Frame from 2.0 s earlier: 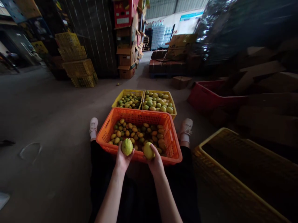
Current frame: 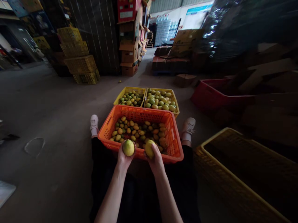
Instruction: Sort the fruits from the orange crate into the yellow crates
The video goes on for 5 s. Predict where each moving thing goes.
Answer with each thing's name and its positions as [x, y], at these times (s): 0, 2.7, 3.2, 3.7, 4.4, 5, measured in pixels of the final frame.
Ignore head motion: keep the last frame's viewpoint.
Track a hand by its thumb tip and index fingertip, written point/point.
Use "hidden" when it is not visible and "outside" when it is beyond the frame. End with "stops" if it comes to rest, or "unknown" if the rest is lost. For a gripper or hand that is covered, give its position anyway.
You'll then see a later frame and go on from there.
yellow-green lemon: [149, 149] [173, 100] hidden hidden hidden hidden
right hand: [152, 143]/[149, 144] [171, 100]/[173, 99] [168, 107]/[167, 105] [156, 137]/[153, 133] [143, 136]/[142, 132] [150, 146]/[153, 143]

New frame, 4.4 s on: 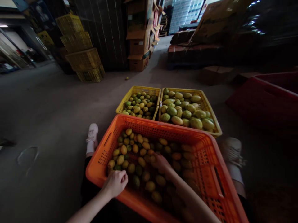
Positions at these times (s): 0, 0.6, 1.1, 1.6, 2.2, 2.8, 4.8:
bumpy pale yellow lemon: hidden hidden hidden hidden [123, 200] [131, 211] outside
green and yellow lemon: hidden [174, 209] [172, 204] [172, 201] [170, 197] outside outside
left hand: [125, 175]/[125, 181] [124, 177]/[122, 176] [136, 164]/[135, 160] unknown
right hand: [154, 162]/[152, 154] [168, 206]/[174, 195] [167, 202]/[175, 194] [168, 200]/[175, 192] [168, 199]/[173, 194] outside outside

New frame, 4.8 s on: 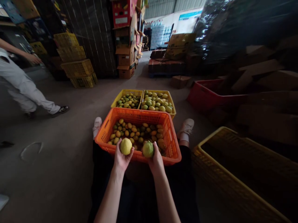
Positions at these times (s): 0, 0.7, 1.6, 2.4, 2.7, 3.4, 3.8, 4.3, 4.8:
bumpy pale yellow lemon: [126, 146] [124, 147] [124, 143] [125, 142] [124, 146] [126, 145] [128, 146] [127, 146] [127, 152]
green and yellow lemon: [148, 149] [147, 149] [144, 145] [144, 144] [144, 145] [145, 149] [148, 153] [146, 149] [146, 157]
left hand: [121, 140]/[127, 139] [121, 141]/[127, 138] [130, 149]/[121, 138] [121, 139]/[128, 137] [117, 140]/[127, 140] [120, 141]/[127, 138] [123, 142]/[128, 138] [121, 140]/[130, 139] [124, 142]/[128, 144]
right hand: [153, 141]/[148, 143] [150, 143]/[145, 142] [139, 151]/[145, 140] [151, 145]/[148, 139] [151, 145]/[148, 140] [151, 141]/[144, 141] [150, 143]/[144, 144] [151, 142]/[145, 143] [149, 146]/[144, 149]

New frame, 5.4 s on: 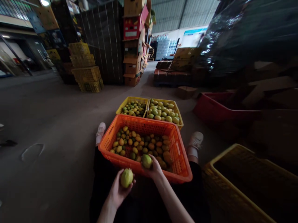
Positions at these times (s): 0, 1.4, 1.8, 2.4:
bumpy pale yellow lemon: [126, 178] [153, 104] hidden hidden
left hand: [125, 170]/[129, 170] [155, 105]/[153, 104] [160, 108]/[159, 107] outside/[124, 218]

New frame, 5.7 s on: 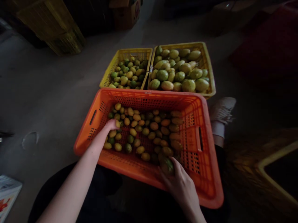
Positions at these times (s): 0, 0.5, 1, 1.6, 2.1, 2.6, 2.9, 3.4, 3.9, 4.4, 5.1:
bright yellow lemon: [116, 124] [114, 140] hidden [150, 144] [166, 137] [154, 151] [153, 150] [156, 165] [152, 136] [148, 146] [147, 133]
large bumpy green lemon: [166, 165] [178, 170] hidden [219, 171] [227, 166] [207, 177] [206, 171] [213, 173] [198, 145] [184, 147] [187, 143]
left hand: [119, 130]/[118, 121] [119, 164]/[114, 125] unknown
right hand: [162, 167]/[170, 156] [165, 171]/[182, 164] unknown

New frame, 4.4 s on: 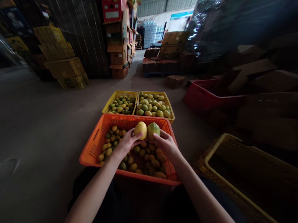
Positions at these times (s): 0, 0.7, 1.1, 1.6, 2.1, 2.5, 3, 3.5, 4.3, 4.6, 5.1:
bright yellow lemon: [141, 130] [140, 126] [139, 126] [139, 131] [140, 132] [134, 132] [132, 132] [132, 133] [127, 132] [128, 133] [128, 129]
large bumpy green lemon: [153, 131] [153, 129] [152, 128] [152, 132] [154, 132] [153, 132] [153, 137] [150, 139] [149, 137] [147, 136] [149, 134]
left hand: [143, 133]/[143, 130] [135, 127]/[135, 127] [134, 126]/[136, 123] [143, 132]/[139, 131] [136, 128]/[137, 128] [130, 126]/[137, 125] [129, 126]/[136, 126] [129, 125]/[136, 127] [124, 126]/[129, 125] [124, 127]/[129, 128] [121, 122]/[128, 122]
right hand: [152, 134]/[151, 128] [159, 130]/[157, 127] [159, 132]/[156, 126] [152, 133]/[150, 127] [160, 132]/[156, 128] [158, 130]/[154, 127] [155, 127]/[152, 130] [151, 128]/[149, 131] [151, 132]/[148, 132] [150, 131]/[146, 132] [153, 123]/[146, 126]

